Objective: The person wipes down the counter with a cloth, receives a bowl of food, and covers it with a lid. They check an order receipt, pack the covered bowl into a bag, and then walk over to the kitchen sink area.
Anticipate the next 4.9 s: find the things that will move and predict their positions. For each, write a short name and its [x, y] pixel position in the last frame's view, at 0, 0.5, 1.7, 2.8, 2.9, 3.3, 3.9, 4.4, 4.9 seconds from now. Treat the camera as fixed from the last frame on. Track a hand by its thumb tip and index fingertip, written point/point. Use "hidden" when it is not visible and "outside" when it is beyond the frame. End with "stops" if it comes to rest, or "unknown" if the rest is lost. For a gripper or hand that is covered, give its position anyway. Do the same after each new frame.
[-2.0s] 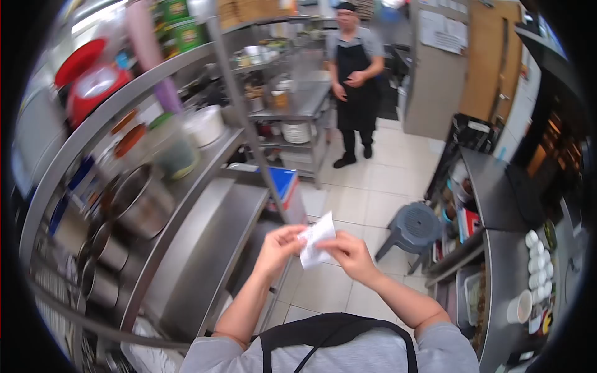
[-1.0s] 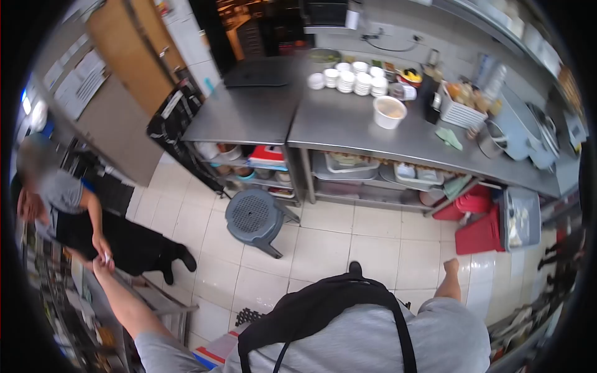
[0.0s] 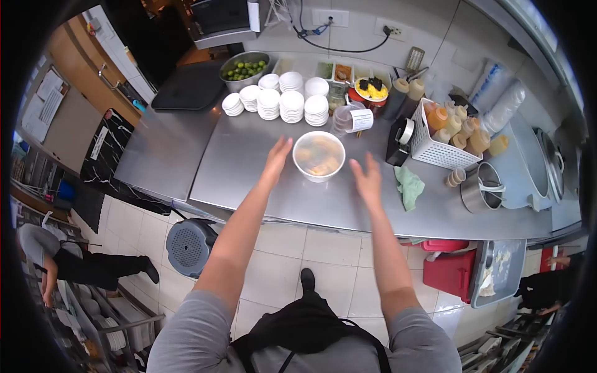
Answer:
red carry bag: hidden hidden [244, 228] [244, 228] [246, 231] [234, 258] [180, 285] [223, 224] [260, 96]
left hand: [289, 141]/[285, 140] [269, 201]/[272, 196] [244, 297]/[243, 294] [251, 291]/[250, 289] [251, 291]/[250, 289] [243, 273]/[246, 273] [180, 241]/[188, 236] [272, 183]/[279, 174] [270, 60]/[276, 67]
right hand: [355, 163]/[369, 154] [331, 183]/[330, 182] [279, 237]/[275, 238] [281, 220]/[279, 216] [281, 220]/[280, 216] [248, 273]/[247, 272] [322, 240]/[325, 234] [405, 183]/[407, 178] [338, 172]/[335, 163]

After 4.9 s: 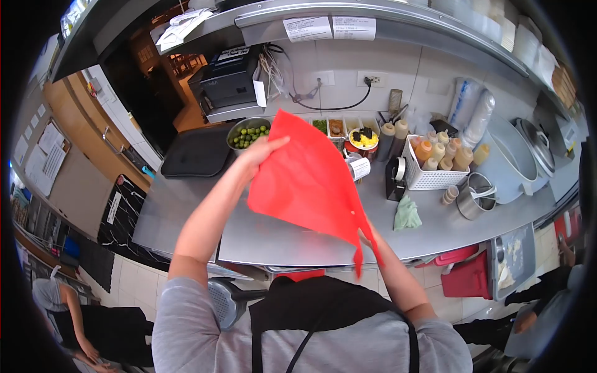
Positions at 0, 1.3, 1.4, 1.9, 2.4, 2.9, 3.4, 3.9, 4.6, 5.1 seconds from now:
white lidded food bowl: [335, 208] [335, 208] [335, 208] [335, 208] [335, 208] [335, 208] [335, 208] [335, 208] [348, 204] [300, 210]
red carry bag: [306, 182] [276, 222] [268, 221] [276, 229] [281, 230] [288, 201] [277, 210] [281, 169] [260, 203] [300, 232]
left hand: [288, 138]/[291, 142] [281, 211]/[276, 213] [280, 210]/[275, 212] [281, 211]/[281, 212] [286, 217]/[284, 218] [252, 211]/[246, 211] [254, 190]/[255, 183] [230, 176]/[241, 167] [223, 188]/[238, 173] [270, 224]/[271, 200]
right hand: [351, 218]/[347, 211] [317, 211]/[322, 212] [312, 213]/[316, 213] [291, 217]/[291, 215] [295, 219]/[295, 220] [353, 184]/[355, 183] [306, 179]/[309, 177] [301, 176]/[295, 173] [366, 205]/[366, 199] [320, 208]/[317, 198]

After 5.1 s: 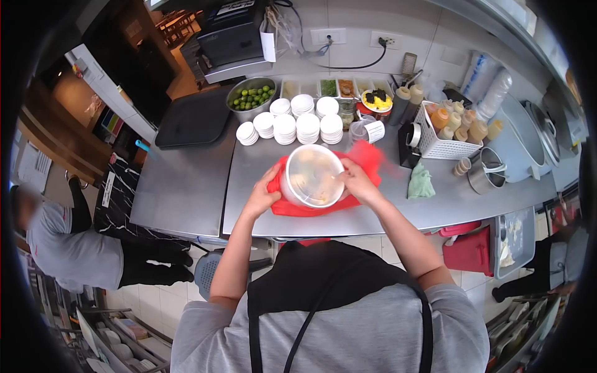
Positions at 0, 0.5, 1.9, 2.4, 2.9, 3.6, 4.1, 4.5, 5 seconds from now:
white lidded food bowl: [314, 176] [300, 179] stops
red carry bag: [317, 202] [300, 191] [299, 183] [299, 183] [299, 183] [299, 183] [299, 183] [299, 183] [299, 189]
printed order receipt: hidden hidden [318, 167] [330, 175] [322, 175] [297, 201] [299, 186] [305, 192] [304, 188]
left hand: [282, 193]/[282, 166] [265, 199]/[267, 173] [322, 165]/[324, 164] [332, 173]/[334, 169] [317, 169]/[321, 165] [277, 158]/[292, 163] [294, 170]/[288, 155] [293, 232]/[286, 219] [257, 200]/[246, 176]
right hand: [339, 175]/[334, 163] [319, 171]/[311, 163] [418, 150]/[418, 154] [422, 150]/[419, 149] [395, 165]/[393, 167] [296, 188]/[300, 181] [307, 180]/[304, 169] [325, 208]/[326, 191] [333, 163]/[332, 143]

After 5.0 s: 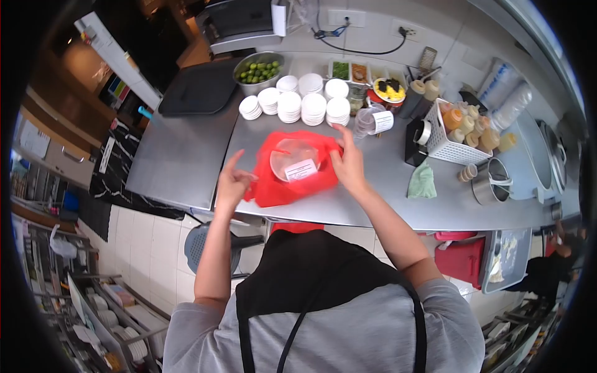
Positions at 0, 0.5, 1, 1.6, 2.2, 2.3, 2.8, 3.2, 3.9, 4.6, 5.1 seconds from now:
green cloth: [422, 182] [422, 182] [422, 182] [418, 180] [261, 197] [285, 200] [479, 217] [429, 177] [430, 171] [430, 171] hidden
red carry bag: [294, 171] [287, 169] [274, 157] [189, 80] [208, 85] [208, 85] [208, 85] [208, 85] [208, 85] hidden hidden
clear plastic cup with receipt: [374, 121] [374, 121] [374, 121] [374, 121] [374, 121] [374, 121] [380, 127] [326, 138] [331, 142] hidden hidden
left hand: [249, 178]/[241, 152] [247, 176]/[247, 155] [241, 131]/[250, 116] [170, 45]/[175, 41] [324, 110]/[325, 93] [358, 124]/[361, 101] [374, 127]/[380, 108] [319, 136]/[325, 114] [407, 163]/[411, 147] [486, 327]/[491, 325] [520, 340]/[521, 340]
right hand: [333, 149]/[335, 127] [305, 143]/[299, 127] [288, 140]/[284, 118] [417, 184]/[419, 173] [275, 206]/[264, 200] [302, 210]/[291, 206] [476, 218]/[478, 212] [433, 182]/[434, 170] [450, 306]/[456, 302] outside outside

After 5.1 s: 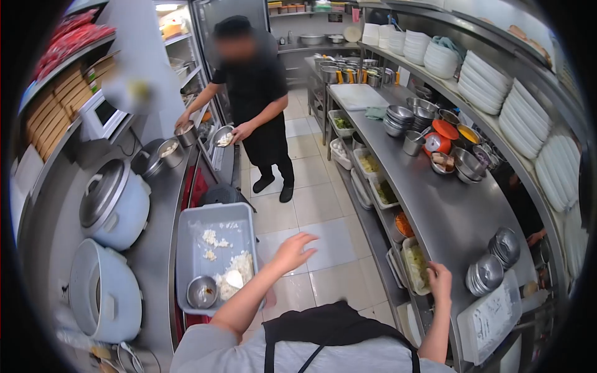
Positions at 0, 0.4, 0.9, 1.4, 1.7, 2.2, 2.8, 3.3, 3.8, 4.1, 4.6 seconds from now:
left hand: [314, 251]/[315, 240] [314, 180]/[314, 174] [295, 122]/[295, 121] [294, 107]/[293, 108] [279, 112]/[277, 113] [294, 77]/[294, 77] [282, 83]/[281, 84] [295, 63]/[295, 63] [280, 66]/[278, 67] [290, 61]/[290, 62] [285, 44]/[285, 45]
right hand: [431, 270]/[433, 263] [400, 172]/[400, 168] [352, 109]/[351, 106] [355, 81]/[354, 79] [333, 62]/[332, 60] [349, 61]/[351, 59] [330, 41]/[332, 40] [327, 38]/[328, 38] [315, 33]/[316, 33] [317, 35]/[318, 35] [309, 32]/[310, 31]

